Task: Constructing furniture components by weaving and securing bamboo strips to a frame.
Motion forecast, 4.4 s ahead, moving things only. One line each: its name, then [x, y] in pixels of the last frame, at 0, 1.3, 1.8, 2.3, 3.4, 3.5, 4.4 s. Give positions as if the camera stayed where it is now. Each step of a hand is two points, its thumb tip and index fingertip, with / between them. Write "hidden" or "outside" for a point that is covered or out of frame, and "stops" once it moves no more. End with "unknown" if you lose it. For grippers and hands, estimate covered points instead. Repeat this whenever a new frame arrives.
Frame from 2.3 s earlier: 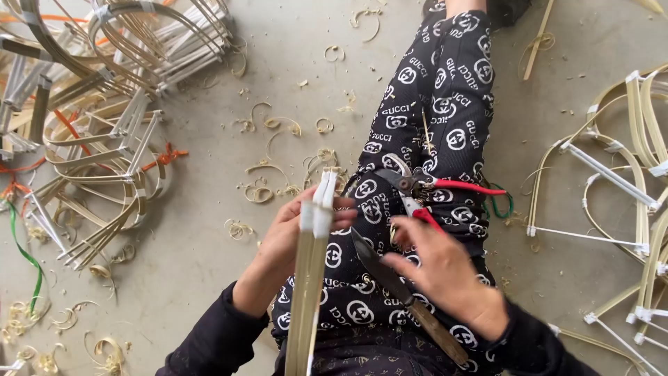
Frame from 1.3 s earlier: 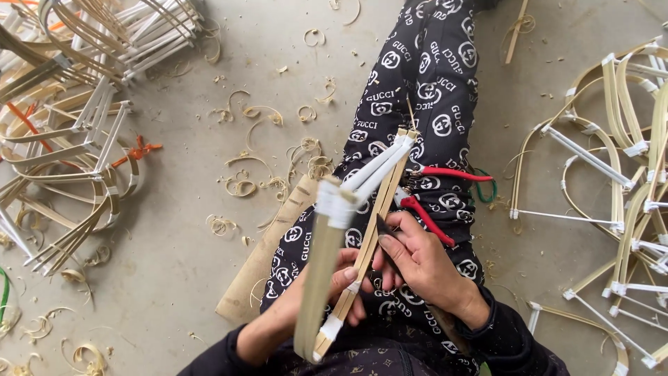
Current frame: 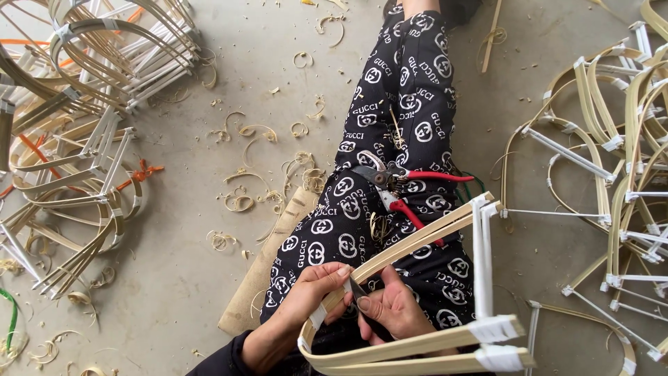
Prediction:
U-shaped bamboo frame with white crossbars: [402, 292] [411, 292] [364, 303] [367, 303] [334, 314] [335, 313] [359, 306]
dark-bladed knife with wooden handle: [376, 322] [363, 331] [418, 305] [373, 326] [376, 316] [381, 316] [374, 284]
left hand: [344, 270]/[357, 281] [336, 301]/[347, 313] [313, 323]/[331, 322] [319, 322]/[342, 317] [321, 317]/[344, 312] [320, 322]/[341, 322] [321, 290]/[342, 279]
right hand: [364, 301]/[363, 269] [365, 322]/[364, 290] [412, 284]/[410, 269] [367, 320]/[369, 286] [369, 311]/[367, 292] [372, 312]/[373, 286] [361, 294]/[361, 280]

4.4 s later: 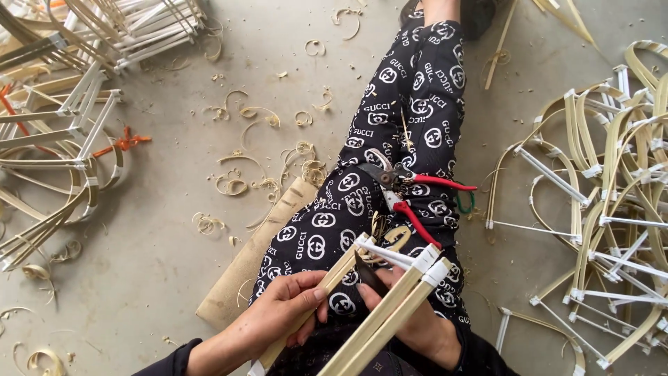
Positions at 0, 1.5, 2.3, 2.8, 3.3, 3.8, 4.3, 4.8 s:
U-shaped bamboo frame with white crossbars: [360, 308] [339, 270] [362, 229] [418, 273] [403, 294] [448, 298] [463, 296] [476, 294]
dark-bladed knife with wooden handle: [376, 287] [400, 284] [402, 318] [359, 309] [382, 317] [371, 322] hidden hidden
left hand: [324, 289]/[342, 279] [307, 220]/[307, 209] [327, 251]/[346, 238] [346, 256]/[364, 257] [317, 282]/[333, 284] [339, 278]/[355, 282] [339, 270]/[356, 268] [344, 275]/[360, 277]
right hand: [360, 295]/[363, 282] [392, 216]/[374, 225] [380, 280]/[368, 273] [356, 306]/[353, 260] [379, 290]/[371, 268] [374, 307]/[371, 280] [351, 317]/[348, 279] [357, 327]/[355, 278]

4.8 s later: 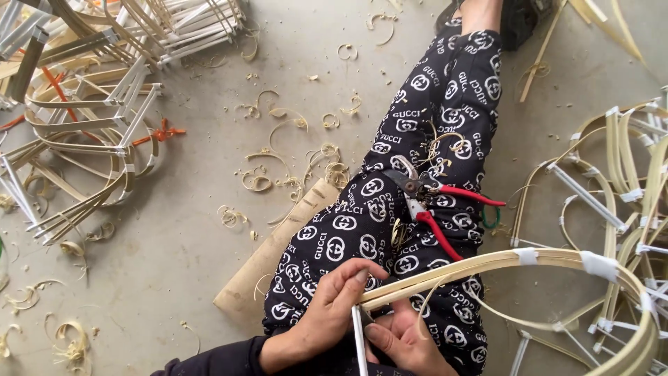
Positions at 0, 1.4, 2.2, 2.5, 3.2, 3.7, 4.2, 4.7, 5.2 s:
U-shaped bamboo frame with white crossbars: [501, 308] [401, 320] [372, 305] [372, 291] [330, 227] [366, 262] [365, 277] [375, 289] [375, 302]
dark-bladed knife with wooden handle: hidden [388, 337] [396, 310] [399, 299] [425, 306] [445, 311] [420, 323] [416, 327] [399, 311]
left hand: [363, 277]/[379, 280] [310, 340]/[312, 361] [359, 289]/[376, 290] [362, 275]/[380, 262] [367, 243]/[386, 226] [352, 263]/[368, 236] [377, 247]/[393, 249] [377, 255]/[386, 263] [364, 273]/[371, 280]
right hand: [373, 330]/[373, 280] [390, 323]/[385, 328] [381, 275]/[372, 271] [384, 298]/[395, 256] [398, 246]/[393, 211] [406, 249]/[396, 227] [390, 268]/[380, 242] [389, 277]/[383, 244] [391, 278]/[381, 267]

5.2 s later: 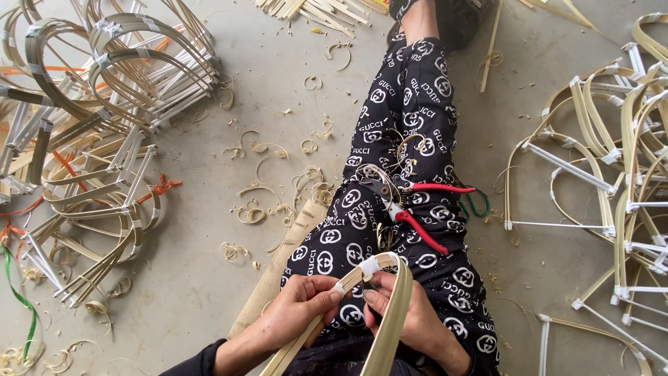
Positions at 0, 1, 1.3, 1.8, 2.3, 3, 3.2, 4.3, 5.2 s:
U-shaped bamboo frame with white crossbars: [355, 319] [366, 318] [366, 324] [360, 323] [341, 288] [354, 291] [366, 287] [387, 290] [398, 313]
dark-bladed knife with wooden handle: [381, 324] [381, 328] [382, 328] [398, 343] [405, 338] [413, 331] [413, 325] [401, 343] [385, 342]
left hand: [339, 292]/[349, 298] [348, 289]/[361, 289] [344, 301]/[356, 301] [347, 300]/[361, 300] [350, 287]/[362, 285] [346, 269]/[356, 268] [334, 260]/[343, 256] [353, 279]/[364, 282] [345, 298]/[356, 298]
right hand: [367, 293]/[360, 284] [361, 297]/[356, 281] [367, 300]/[362, 305] [373, 298]/[368, 283] [380, 294]/[376, 257] [379, 277]/[367, 257] [380, 276]/[370, 246] [363, 295]/[359, 270] [361, 305]/[351, 286]

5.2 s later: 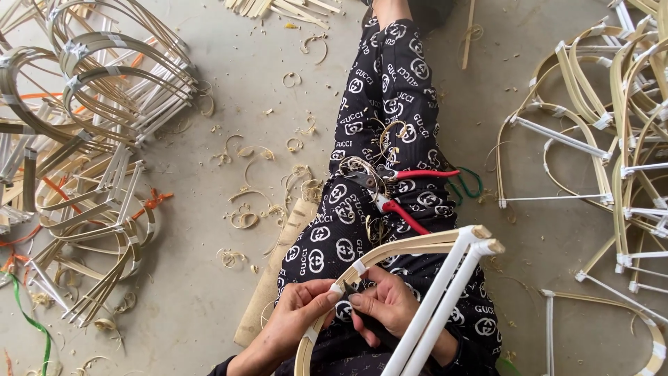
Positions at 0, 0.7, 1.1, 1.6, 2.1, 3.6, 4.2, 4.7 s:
U-shaped bamboo frame with white crossbars: [391, 303] [393, 303] [388, 311] [371, 264] [340, 213] [378, 258] [380, 266] [384, 264]
dark-bladed knife with wooden handle: [381, 332] [379, 330] [369, 336] hidden hidden [398, 314] [407, 322] [403, 339]
left hand: [337, 293]/[350, 292] [339, 298]/[350, 294] [321, 315]/[333, 314] [329, 304]/[338, 303] [337, 276]/[352, 266] [331, 285]/[343, 268] [330, 286]/[343, 272] [335, 276]/[346, 277]
right hand: [353, 298]/[344, 280] [353, 295]/[347, 285] [347, 311]/[338, 312] [363, 319]/[371, 289] [364, 299]/[349, 265] [355, 269]/[344, 266] [361, 265]/[353, 253] [353, 287]/[354, 259]

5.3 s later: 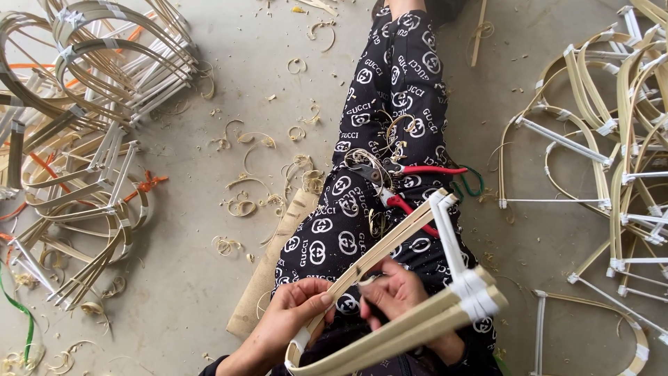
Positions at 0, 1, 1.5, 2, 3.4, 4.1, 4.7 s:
U-shaped bamboo frame with white crossbars: [397, 292] [399, 295] [380, 286] [410, 305] [398, 301] [348, 331] [360, 301]
dark-bladed knife with wooden handle: [386, 319] [376, 325] [427, 318] [383, 325] [375, 346] [394, 337] [385, 282]
left hand: [330, 295]/[338, 296] [338, 288]/[349, 287] [335, 296]/[348, 291] [336, 306]/[349, 296] [339, 319]/[354, 323] [297, 365]/[313, 361] [306, 314]/[321, 313]
right hand: [363, 286]/[357, 272] [357, 294]/[356, 291] [402, 264]/[400, 245] [360, 291]/[355, 287] [364, 327]/[359, 301] [383, 309]/[373, 301] [371, 282]/[375, 247]

